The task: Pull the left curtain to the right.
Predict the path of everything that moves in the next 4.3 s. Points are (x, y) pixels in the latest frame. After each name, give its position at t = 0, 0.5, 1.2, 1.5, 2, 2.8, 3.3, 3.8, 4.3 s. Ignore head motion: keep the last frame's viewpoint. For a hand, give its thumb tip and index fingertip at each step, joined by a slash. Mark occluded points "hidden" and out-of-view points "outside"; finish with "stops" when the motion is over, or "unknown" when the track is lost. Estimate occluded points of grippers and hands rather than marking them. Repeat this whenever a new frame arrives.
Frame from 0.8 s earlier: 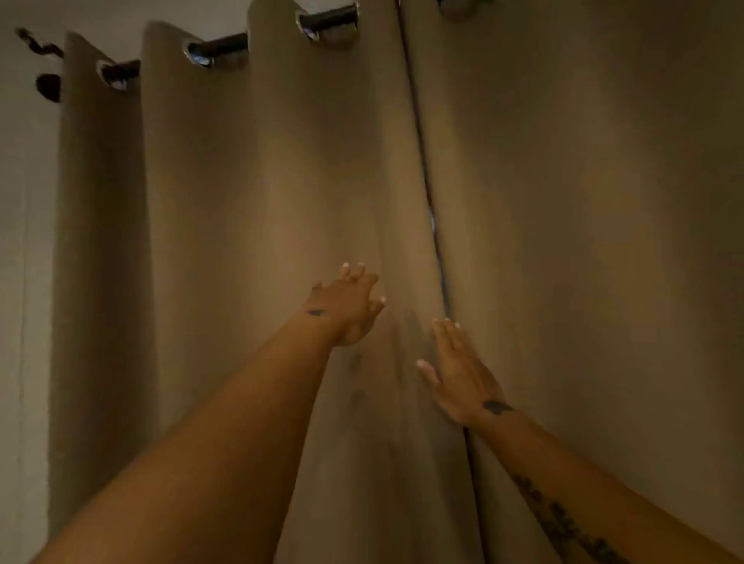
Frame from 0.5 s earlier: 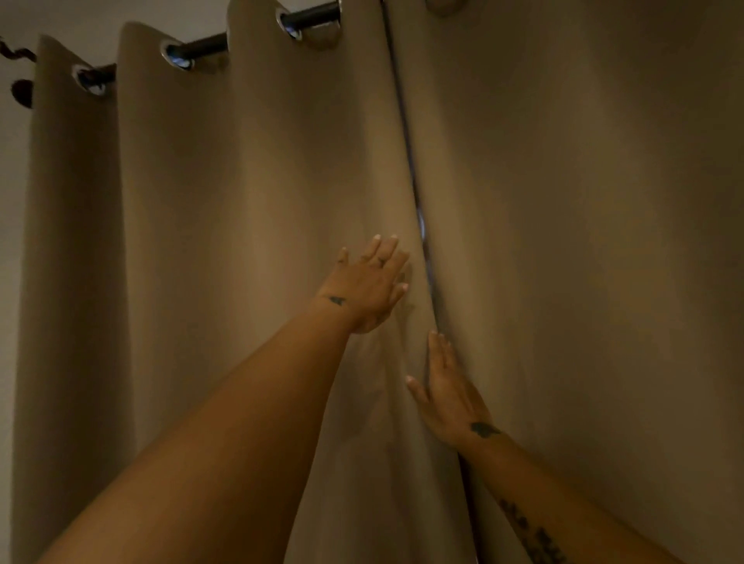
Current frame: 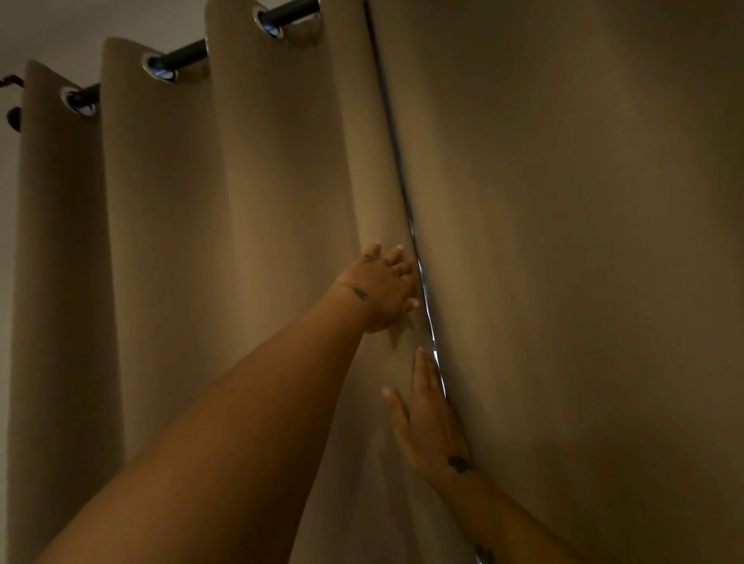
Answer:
brown curtain panel: (232, 279) (233, 296) (232, 297) (212, 308) (176, 328) (135, 360) (94, 368) (60, 379) (55, 388)
left hand: (417, 294)/(418, 266) (404, 319)/(406, 288) (370, 331)/(368, 295) (323, 337)/(322, 302) (245, 351)/(252, 315) (137, 372)/(149, 339) (92, 379)/(103, 346) (59, 385)/(68, 353) (56, 390)/(66, 357)
right hand: (381, 383)/(418, 342) (388, 395)/(407, 365) (362, 411)/(363, 383) (314, 425)/(315, 398) (228, 436)/(232, 409) (113, 446)/(121, 421) (67, 450)/(74, 429) (32, 454)/(37, 434) (25, 466)/(33, 443)

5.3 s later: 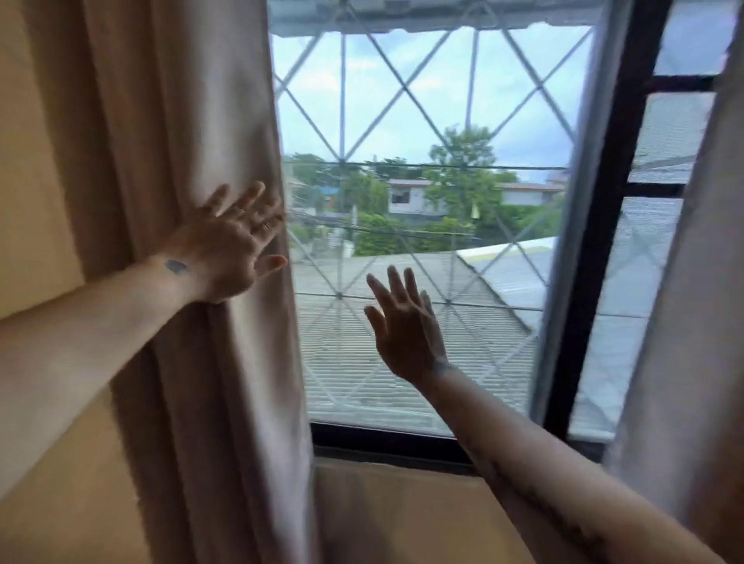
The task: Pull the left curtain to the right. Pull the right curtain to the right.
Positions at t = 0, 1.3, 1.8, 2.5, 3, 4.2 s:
brown curtain panel: (697, 372) outside outside outside outside outside
left hand: (283, 255)/(285, 201) outside/(737, 262) outside outside outside outside
right hand: (367, 303)/(369, 271) outside outside outside outside outside

